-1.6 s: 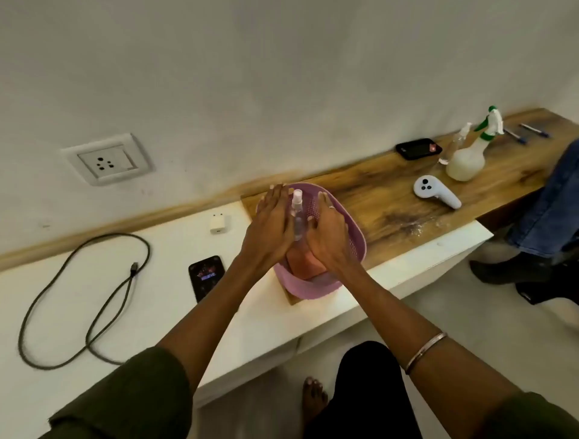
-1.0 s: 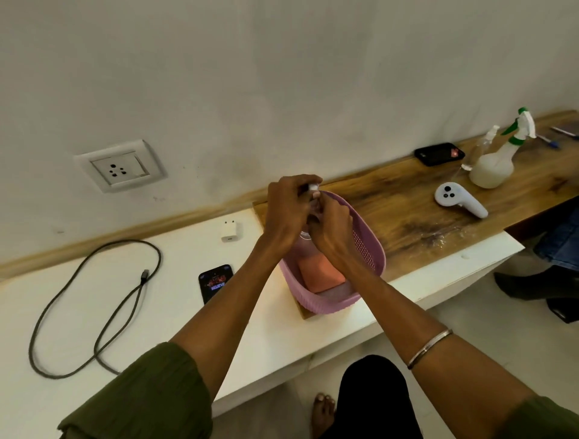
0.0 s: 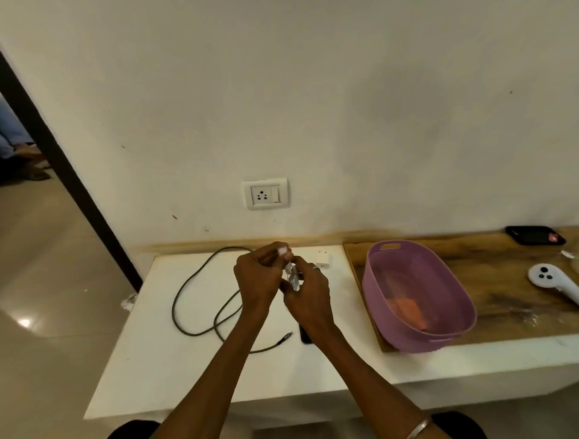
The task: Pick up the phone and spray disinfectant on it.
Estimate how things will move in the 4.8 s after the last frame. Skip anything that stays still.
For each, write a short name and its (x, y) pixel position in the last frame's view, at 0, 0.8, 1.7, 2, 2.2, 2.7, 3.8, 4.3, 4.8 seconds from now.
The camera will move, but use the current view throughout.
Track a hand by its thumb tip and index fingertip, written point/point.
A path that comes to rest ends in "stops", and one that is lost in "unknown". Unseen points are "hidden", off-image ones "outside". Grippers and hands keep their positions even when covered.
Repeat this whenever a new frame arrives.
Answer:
small clear spray bottle: (292, 274) (297, 285) (322, 290) (335, 287) (338, 288) (345, 297) (360, 308) (348, 295) (317, 293)
small clear bottle cap: (283, 252) (285, 237) (264, 306) (267, 290) hidden hidden hidden (264, 307) (273, 268)
left hand: (289, 255)/(289, 246) (291, 240)/(287, 232) (265, 315)/(262, 299) (289, 300)/(275, 280) (316, 330)/(297, 281) (315, 344)/(298, 285) (307, 325)/(288, 280) (266, 312)/(266, 300) (274, 266)/(275, 260)
right hand: (275, 281)/(285, 259) (285, 279)/(298, 259) (319, 279)/(328, 253) (331, 268)/(335, 247) (330, 273)/(334, 251) (334, 296)/(341, 272) (347, 309)/(361, 286) (338, 292)/(349, 266) (303, 292)/(313, 274)

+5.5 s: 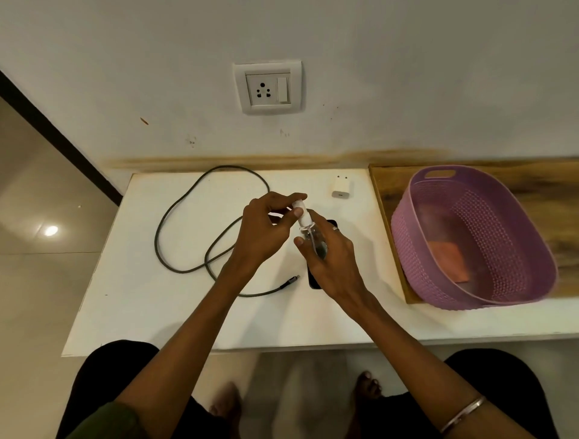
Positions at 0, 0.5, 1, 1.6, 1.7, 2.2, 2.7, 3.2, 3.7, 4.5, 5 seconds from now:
small clear spray bottle: (312, 235) (306, 245) (313, 239) (310, 260) (308, 258) (306, 253) (315, 224) (445, 138) (454, 200) (450, 206) (450, 206)
small clear bottle cap: (299, 206) (295, 214) (305, 198) (303, 210) (305, 210) (298, 209) (321, 182) (486, 82) (476, 168) (476, 178) (476, 178)
left hand: (298, 207)/(303, 197) (293, 204)/(299, 203) (300, 197)/(308, 189) (299, 203)/(314, 207) (301, 202)/(317, 203) (296, 199)/(306, 200) (290, 196)/(299, 193) (306, 265)/(290, 218) (316, 292)/(301, 217) (322, 294)/(306, 216) (324, 292)/(307, 212)
right hand: (297, 235)/(308, 208) (294, 229)/(292, 215) (302, 218)/(301, 208) (301, 223)/(295, 223) (303, 222)/(297, 220) (296, 221)/(291, 218) (312, 202)/(309, 192) (462, 113)/(458, 101) (459, 183)/(461, 179) (452, 238)/(458, 225) (501, 214)/(529, 193)

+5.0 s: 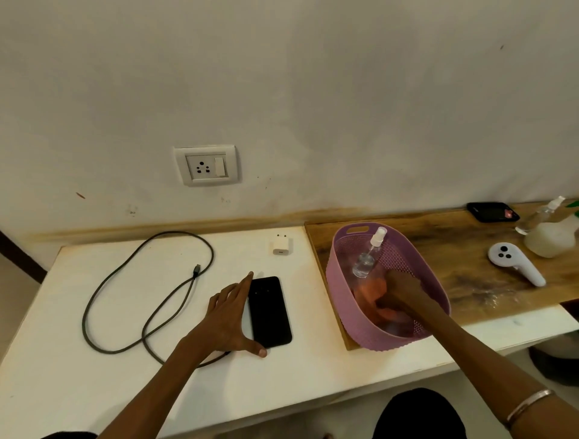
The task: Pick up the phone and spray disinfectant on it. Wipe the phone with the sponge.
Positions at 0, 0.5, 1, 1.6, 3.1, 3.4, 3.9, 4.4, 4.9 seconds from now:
flat orange sponge: (373, 298) (400, 206) (326, 178) (267, 235) (275, 286) (256, 302) (268, 302) (278, 301) (271, 319)
right hand: (405, 259)/(420, 241) (401, 208)/(407, 215) (346, 200)/(329, 168) (285, 249)/(268, 227) (267, 307)/(276, 282) (253, 333)/(246, 295) (265, 323)/(264, 288) (287, 317)/(272, 287) (268, 349)/(262, 296)

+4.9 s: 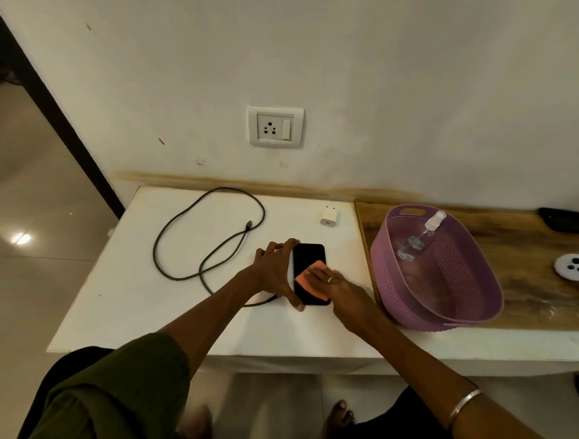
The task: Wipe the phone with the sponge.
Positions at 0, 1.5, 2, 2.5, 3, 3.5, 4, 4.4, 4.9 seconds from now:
flat orange sponge: (313, 280) (324, 297) (326, 311) (320, 259) (303, 252) (304, 286) (312, 298) (325, 302) (318, 259)
right hand: (305, 306)/(307, 258) (334, 321)/(318, 284) (342, 335)/(328, 293) (311, 274)/(316, 255) (295, 258)/(301, 246) (306, 313)/(296, 282) (324, 317)/(309, 294) (331, 321)/(323, 289) (313, 281)/(318, 259)

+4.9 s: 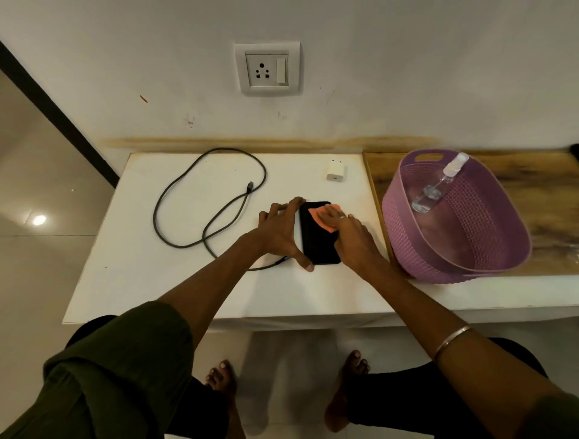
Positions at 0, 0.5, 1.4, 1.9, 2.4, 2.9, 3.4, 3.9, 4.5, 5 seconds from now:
flat orange sponge: (325, 216) (311, 218) (314, 242) (316, 248) (321, 256) (331, 261) (338, 261) (343, 211) (346, 248) (348, 264)
right hand: (320, 239)/(325, 216) (321, 237)/(299, 212) (337, 260)/(333, 232) (329, 269)/(305, 239) (334, 278)/(315, 244) (351, 284)/(326, 248) (356, 284)/(338, 247) (350, 230)/(337, 197) (360, 271)/(340, 232) (371, 280)/(347, 245)

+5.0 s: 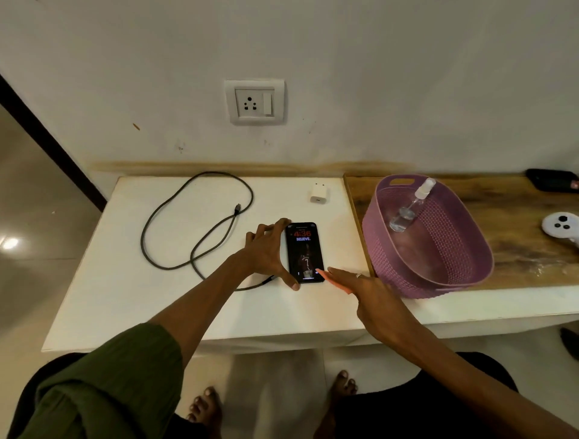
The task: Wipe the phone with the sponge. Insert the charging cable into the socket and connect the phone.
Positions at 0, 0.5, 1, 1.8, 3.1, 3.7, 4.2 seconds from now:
flat orange sponge: (334, 281) (426, 220) (400, 249) (411, 252) (411, 252) hidden hidden
white charger plug: (318, 194) (318, 194) (318, 194) (318, 194) (316, 182) (312, 128) (311, 114)
left hand: (300, 287)/(291, 223) (301, 287)/(292, 221) (301, 285)/(292, 221) (269, 267)/(256, 228) (215, 190)/(225, 182) (238, 119)/(242, 121) (258, 111)/(257, 105)
right hand: (354, 296)/(331, 263) (440, 224)/(422, 210) (405, 245)/(408, 248) (413, 200)/(398, 189) (300, 180)/(314, 180) (325, 134)/(313, 127) (327, 117)/(313, 108)

